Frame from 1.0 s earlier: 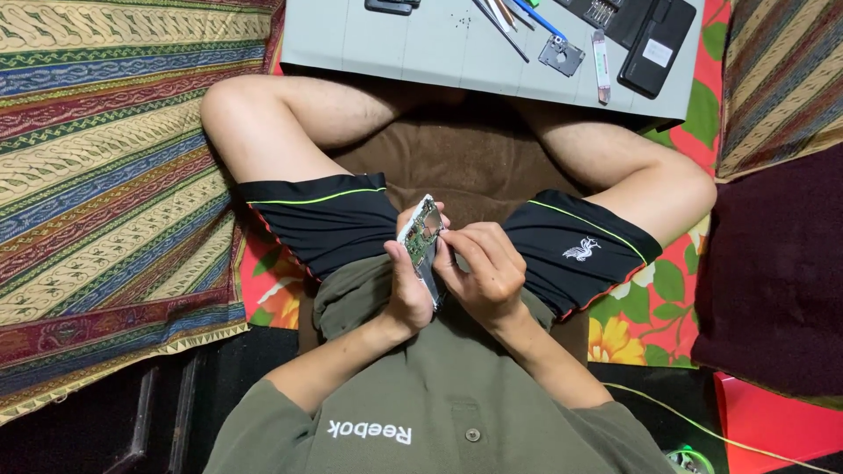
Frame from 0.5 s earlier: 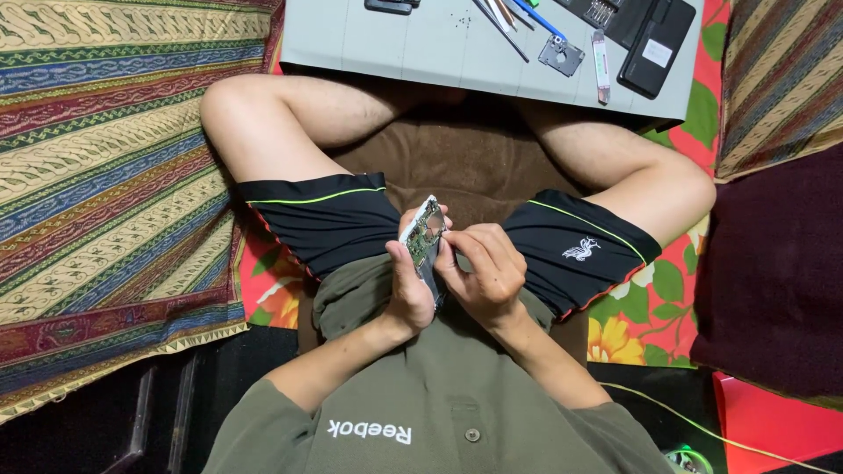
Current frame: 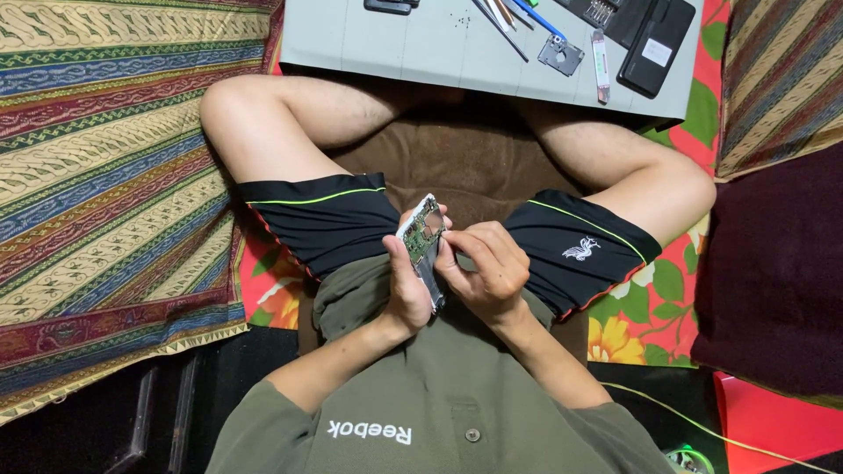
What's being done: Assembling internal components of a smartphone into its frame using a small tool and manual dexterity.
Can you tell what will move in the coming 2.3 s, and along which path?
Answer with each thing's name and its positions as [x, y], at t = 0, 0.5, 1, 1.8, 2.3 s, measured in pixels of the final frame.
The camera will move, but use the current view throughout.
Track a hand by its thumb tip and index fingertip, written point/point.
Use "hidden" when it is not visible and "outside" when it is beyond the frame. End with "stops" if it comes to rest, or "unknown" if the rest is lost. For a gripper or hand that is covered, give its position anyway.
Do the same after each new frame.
opened smartphone with green circuit board: [424, 250] [428, 249] [430, 252] [438, 266] [441, 265]
left hand: [378, 239]/[442, 207] [379, 222]/[450, 204] [387, 213]/[448, 201] [421, 207]/[474, 216] [430, 211]/[479, 220]
right hand: [444, 234]/[445, 234] [450, 229]/[450, 232] [438, 240]/[441, 215] [446, 248]/[456, 209] [451, 243]/[463, 211]

